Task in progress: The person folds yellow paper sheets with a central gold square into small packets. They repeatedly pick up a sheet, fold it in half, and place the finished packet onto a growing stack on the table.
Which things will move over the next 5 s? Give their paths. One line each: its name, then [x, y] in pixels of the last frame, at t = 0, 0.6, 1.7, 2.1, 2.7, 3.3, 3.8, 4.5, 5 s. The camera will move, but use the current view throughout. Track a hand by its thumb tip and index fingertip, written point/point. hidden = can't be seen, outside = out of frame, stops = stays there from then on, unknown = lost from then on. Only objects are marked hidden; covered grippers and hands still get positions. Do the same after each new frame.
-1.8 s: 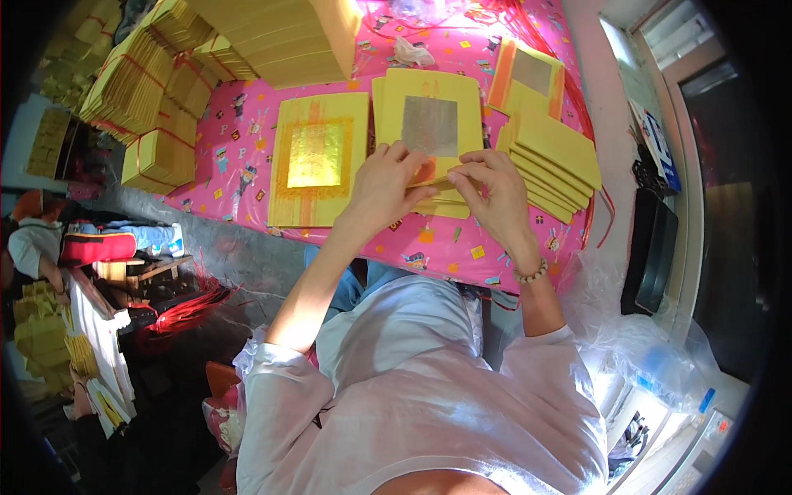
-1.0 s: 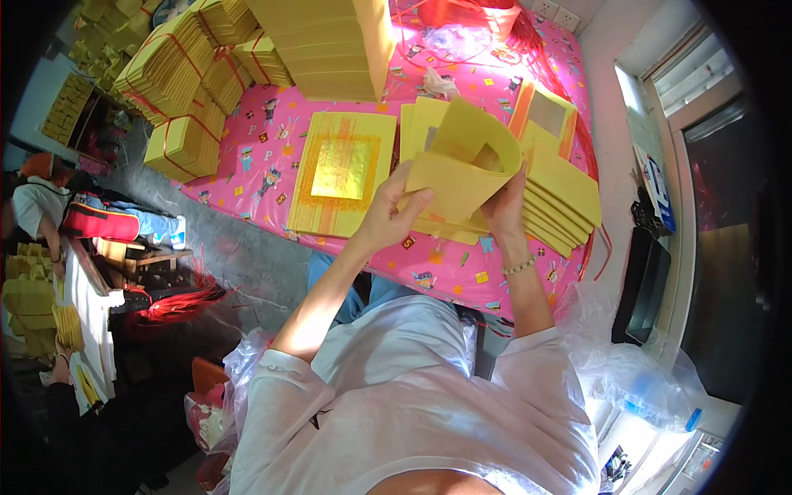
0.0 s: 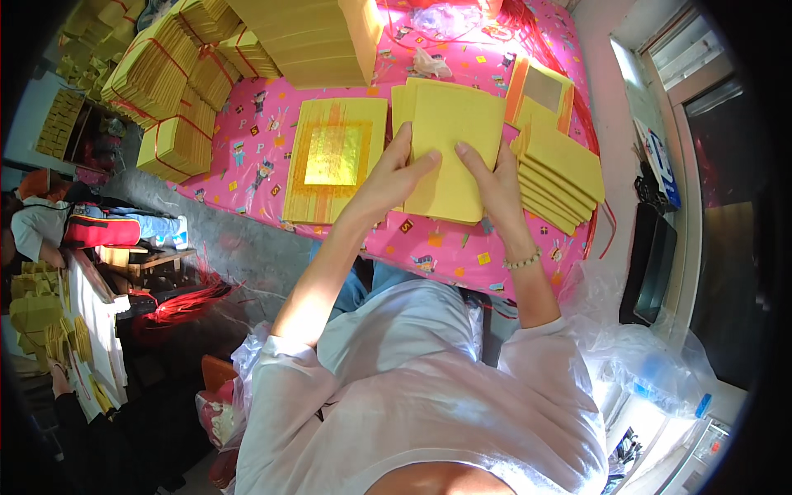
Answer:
yellow paper sheets with foil square: [453, 151] [454, 153] [455, 156] [466, 163] [464, 176] [459, 178] [453, 173] [464, 183] [459, 193]
left hand: [441, 153]/[438, 126] [430, 159]/[428, 137] [442, 145]/[440, 125] [446, 164]/[442, 136] [446, 169]/[442, 145] [447, 164]/[447, 148] [439, 160]/[438, 145] [441, 180]/[438, 155] [432, 186]/[429, 167]
right hand: [461, 145]/[468, 126] [448, 170]/[466, 137] [460, 149]/[460, 134] [466, 171]/[473, 144] [474, 174]/[471, 156] [470, 166]/[462, 159] [471, 155]/[458, 156] [487, 183]/[477, 168] [491, 182]/[482, 166]

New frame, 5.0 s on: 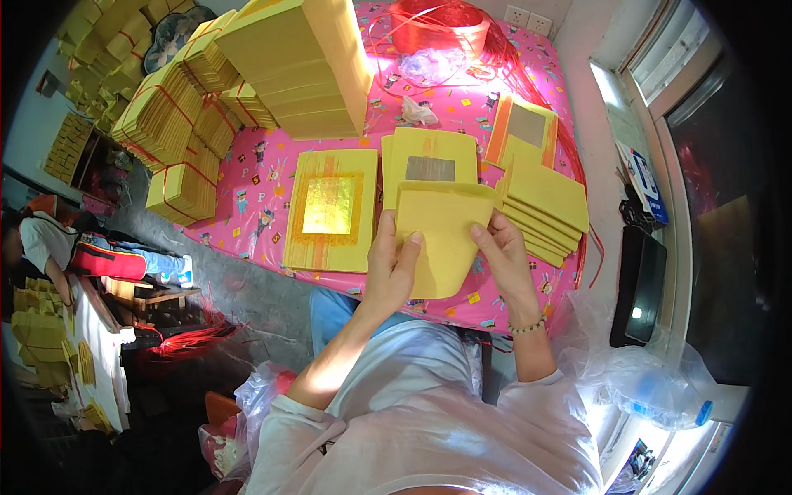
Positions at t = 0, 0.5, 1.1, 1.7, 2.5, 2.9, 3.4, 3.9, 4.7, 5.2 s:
yellow paper sheets with foil square: [443, 238] [446, 239] [436, 232] [430, 227] [434, 224] [421, 210] [437, 236] [436, 253] [437, 207] [460, 208]
left hand: [418, 233]/[414, 214] [421, 238]/[414, 224] [422, 218]/[422, 199] [412, 213]/[411, 192] [414, 211]/[411, 194] [400, 206]/[397, 188] [417, 228]/[415, 201] [417, 240]/[405, 207] [414, 207]/[410, 173] [427, 204]/[427, 188]
right hand: [472, 225]/[465, 210] [478, 230]/[470, 214] [474, 192]/[459, 194] [465, 225]/[450, 229] [453, 252]/[443, 256] [451, 261]/[440, 260] [469, 243]/[458, 240] [481, 242]/[473, 244] [476, 205]/[478, 178] [491, 214]/[503, 178]

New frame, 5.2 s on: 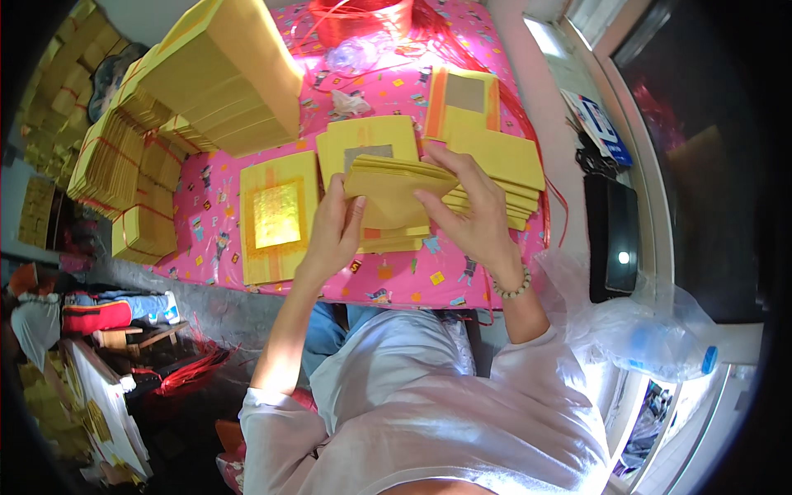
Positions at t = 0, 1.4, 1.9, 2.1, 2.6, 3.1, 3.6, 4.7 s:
yellow paper sheets with foil square: [396, 192] [488, 168] [494, 165] [495, 168] [498, 161] stops
yellow paper sheets with foil square: [369, 147] [369, 147] [369, 147] [369, 147] [369, 147] [369, 147] [344, 185] [355, 184]
left hand: [365, 195]/[361, 179] [461, 153]/[443, 133] [463, 153]/[451, 140] [465, 159]/[451, 143] [417, 186]/[417, 161] [363, 242]/[365, 216] [366, 240]/[365, 219] [373, 237]/[362, 217]
right hand: [428, 192]/[432, 152] [526, 179]/[526, 175] [543, 179]/[534, 170] [537, 182]/[530, 173] [550, 192]/[566, 176] [413, 238]/[410, 213] [414, 232]/[415, 212] [408, 214]/[412, 212]

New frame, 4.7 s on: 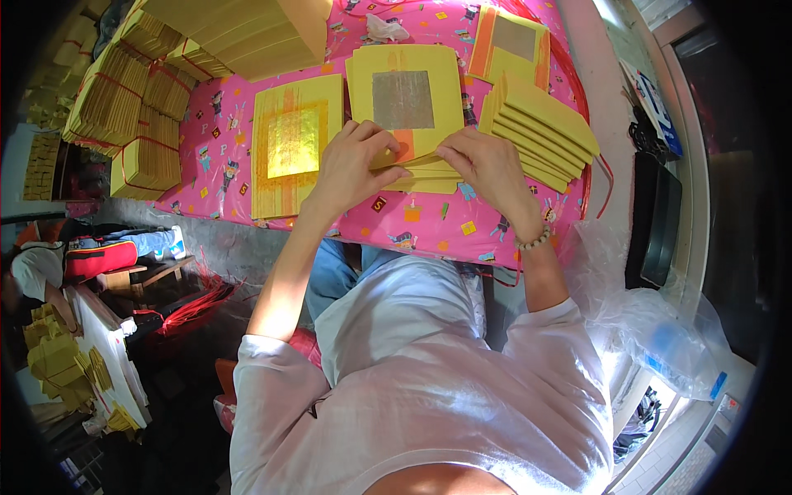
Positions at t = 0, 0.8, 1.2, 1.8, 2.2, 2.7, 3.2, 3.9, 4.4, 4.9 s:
yellow paper sheets with foil square: [403, 101] [403, 98] [399, 81] [362, 112] [367, 117] [386, 136] [445, 137] [419, 112] [420, 111] [416, 117]
left hand: [403, 174]/[393, 150] [405, 164]/[394, 144] [371, 124]/[377, 107] [309, 132]/[292, 112] [315, 137]/[292, 116] [327, 132]/[314, 104] [420, 135]/[409, 89] [404, 121]/[389, 80] [407, 119]/[386, 81] [404, 97]/[405, 85]
right hand: [446, 153]/[449, 151] [447, 158]/[448, 142] [437, 106]/[453, 59] [457, 73]/[441, 62] [470, 83]/[454, 69] [466, 79]/[437, 67] [406, 110]/[393, 72] [421, 133]/[432, 94] [420, 135]/[424, 102] [421, 103]/[419, 89]

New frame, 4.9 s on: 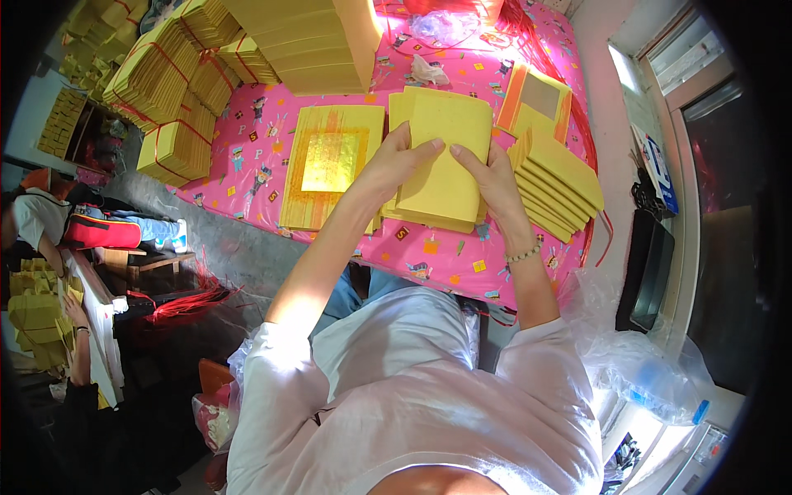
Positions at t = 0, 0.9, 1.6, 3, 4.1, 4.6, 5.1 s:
yellow paper sheets with foil square: [447, 158] [453, 158] [458, 174] [441, 170] [451, 214] [483, 187] [582, 146]
left hand: [441, 139]/[441, 128] [444, 148]/[430, 119] [441, 168]/[431, 136] [431, 155]/[426, 128] [438, 200]/[435, 163] [431, 161]/[442, 139] [544, 135]/[532, 101]
right hand: [455, 147]/[453, 134] [462, 161]/[461, 140] [481, 163]/[466, 156] [457, 209]/[445, 207] [483, 214]/[477, 207] [520, 205]/[520, 195] [600, 184]/[614, 178]

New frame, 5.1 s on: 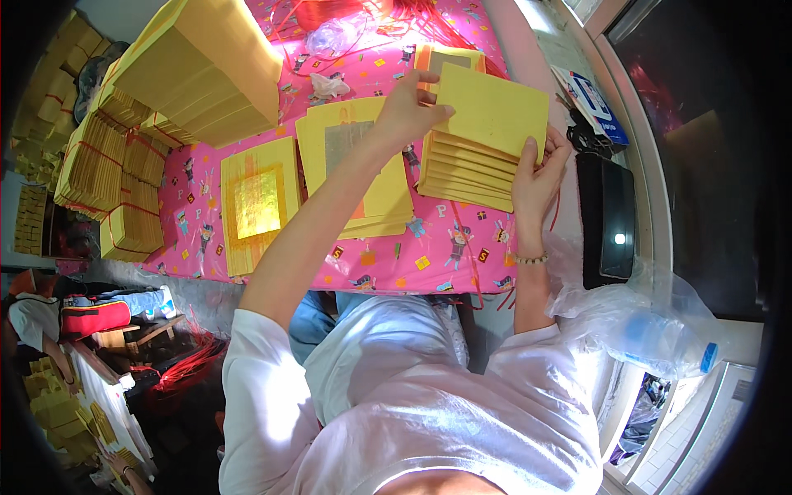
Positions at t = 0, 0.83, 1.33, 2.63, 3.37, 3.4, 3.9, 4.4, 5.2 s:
yellow paper sheets with foil square: [491, 110] [475, 142] [475, 132] stops
yellow paper sheets with foil square: [350, 146] [350, 146] [350, 146] [342, 154] [342, 155] [342, 155] [340, 154] [320, 149] [295, 174]
left hand: [451, 112]/[433, 81] [442, 140]/[427, 126] [384, 179]/[381, 155] [327, 197]/[328, 194] [333, 198]/[334, 198] [333, 198]/[334, 198] [332, 199]/[333, 200] [329, 188]/[327, 164] [266, 199]/[259, 177]
right hand: [530, 141]/[544, 131] [523, 158]/[523, 146] [504, 168]/[506, 155] [414, 202]/[418, 185] [399, 204]/[399, 193] [400, 204]/[400, 193] [412, 181]/[413, 167] [361, 163]/[353, 141] [386, 135]/[380, 121]

